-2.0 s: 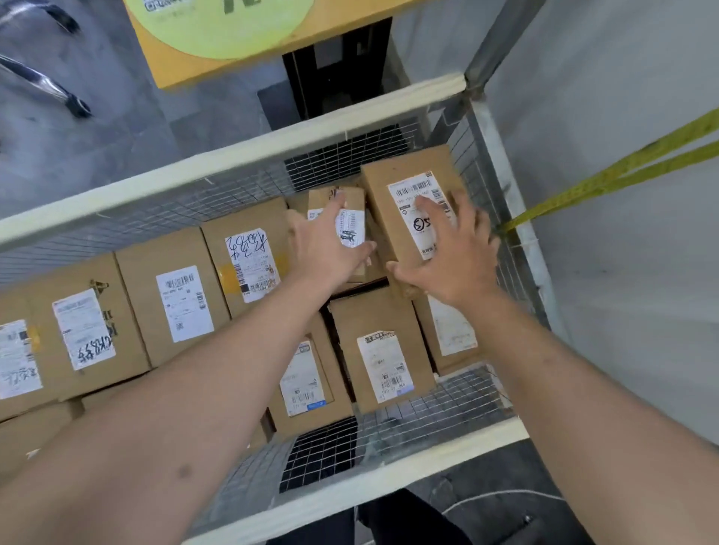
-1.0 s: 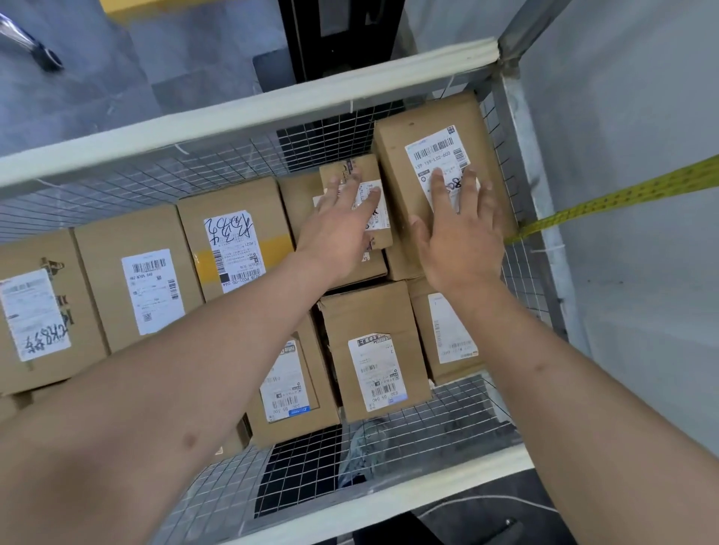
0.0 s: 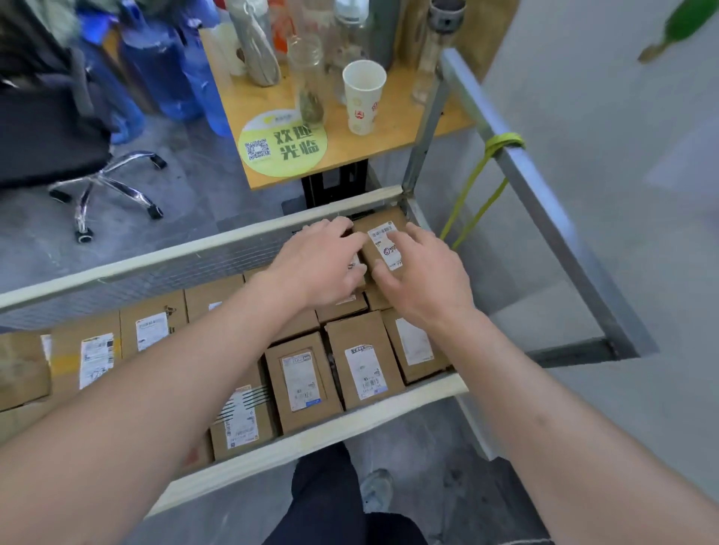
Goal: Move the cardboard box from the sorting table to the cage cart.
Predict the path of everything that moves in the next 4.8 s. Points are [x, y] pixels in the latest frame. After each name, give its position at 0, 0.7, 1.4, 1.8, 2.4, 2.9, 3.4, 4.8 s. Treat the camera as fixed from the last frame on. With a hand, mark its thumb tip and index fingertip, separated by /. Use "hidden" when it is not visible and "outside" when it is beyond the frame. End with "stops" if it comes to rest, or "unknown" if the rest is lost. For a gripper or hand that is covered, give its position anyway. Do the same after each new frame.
left hand: [364, 262]/[365, 231] [482, 285]/[532, 193] unknown
right hand: [379, 260]/[395, 247] [484, 291]/[549, 229] unknown

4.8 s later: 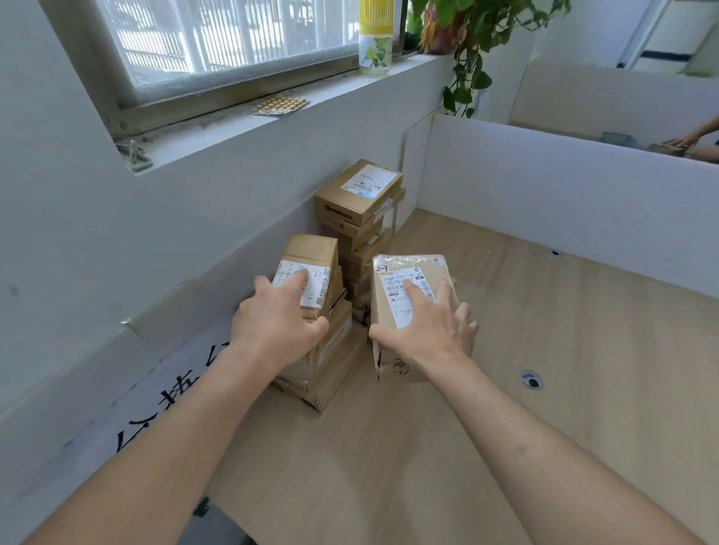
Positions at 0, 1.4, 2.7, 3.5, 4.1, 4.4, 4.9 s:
narrow cardboard box with white label: [303, 283] outside hidden hidden hidden hidden hidden
glossy taped cardboard box with red number: [412, 303] outside hidden hidden hidden hidden hidden
left hand: [324, 314]/[304, 273] outside unknown
right hand: [370, 329]/[406, 282] outside unknown

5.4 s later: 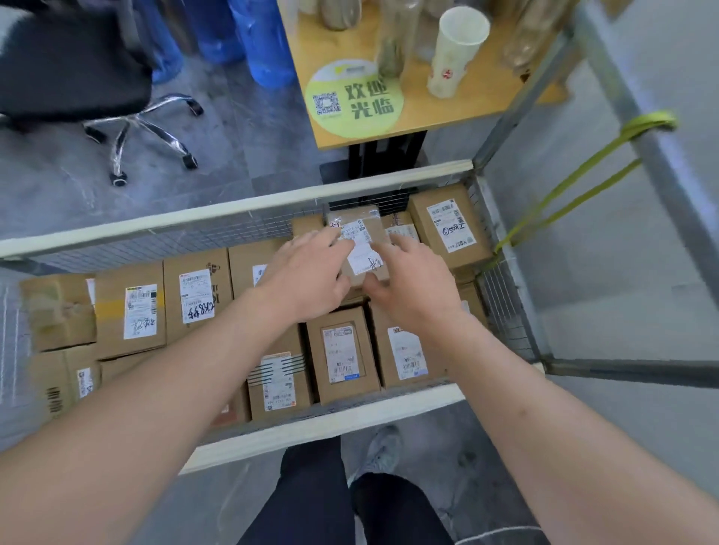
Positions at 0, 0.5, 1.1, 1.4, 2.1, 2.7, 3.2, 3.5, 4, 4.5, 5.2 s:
left hand: [346, 272]/[347, 246] [459, 303]/[472, 225] unknown
right hand: [367, 272]/[375, 240] [474, 327]/[492, 289] unknown

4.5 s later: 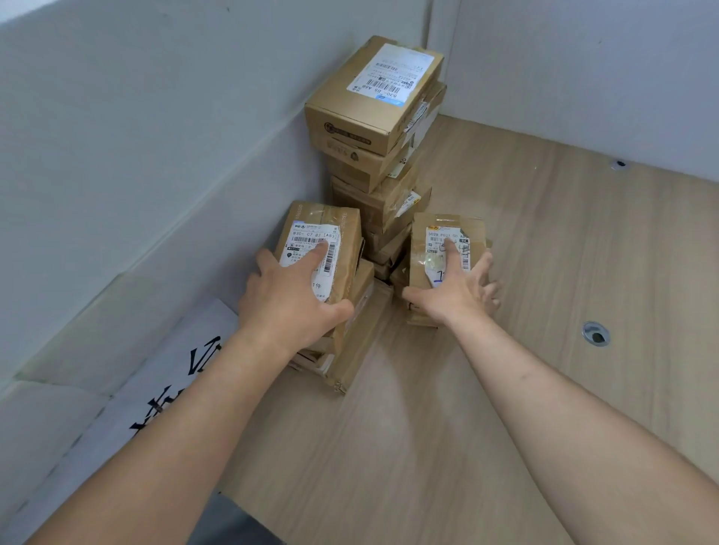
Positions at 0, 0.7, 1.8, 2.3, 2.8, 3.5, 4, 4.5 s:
taped cardboard box with barcode label: [316, 261] [318, 307] outside outside hidden hidden hidden hidden
worn cardboard box marked 7788: [447, 256] [468, 285] outside outside outside hidden hidden outside
left hand: [351, 300]/[321, 238] [365, 376]/[321, 286] outside outside unknown
right hand: [401, 290]/[449, 242] [431, 374]/[480, 273] outside outside unknown

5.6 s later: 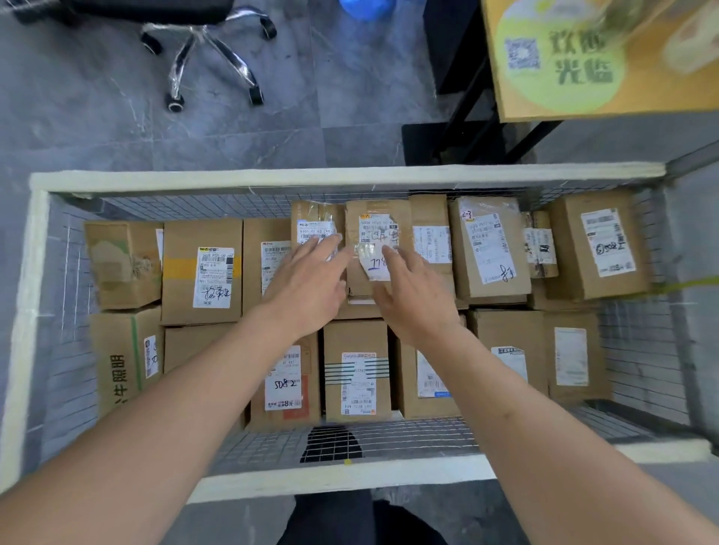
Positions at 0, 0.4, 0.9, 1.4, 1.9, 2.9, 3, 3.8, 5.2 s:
left hand: [341, 278]/[350, 240] [420, 340]/[424, 268] unknown
right hand: [379, 281]/[389, 244] [457, 344]/[471, 276] unknown

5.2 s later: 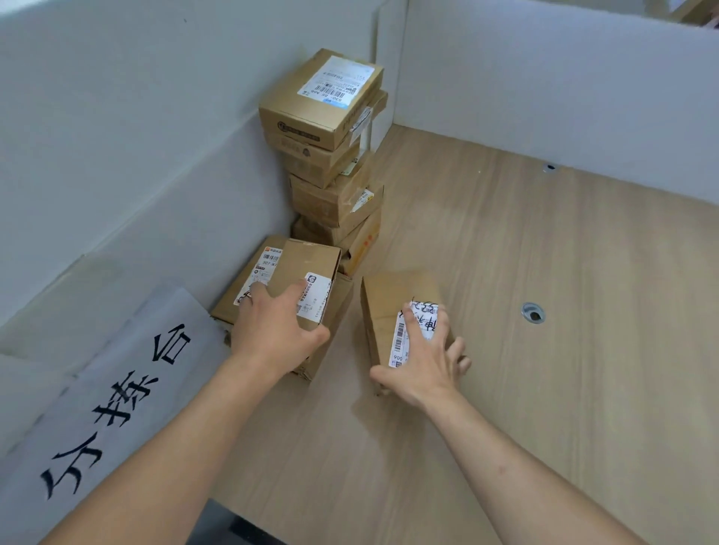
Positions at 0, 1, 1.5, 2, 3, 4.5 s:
slim cardboard box with small label: [301, 287] outside outside outside hidden hidden
cardboard box with handwritten slanted label: [404, 323] [337, 481] outside outside hidden hidden
left hand: [324, 324]/[301, 279] outside outside outside unknown
right hand: [376, 374]/[409, 305] outside/[344, 514] outside outside unknown

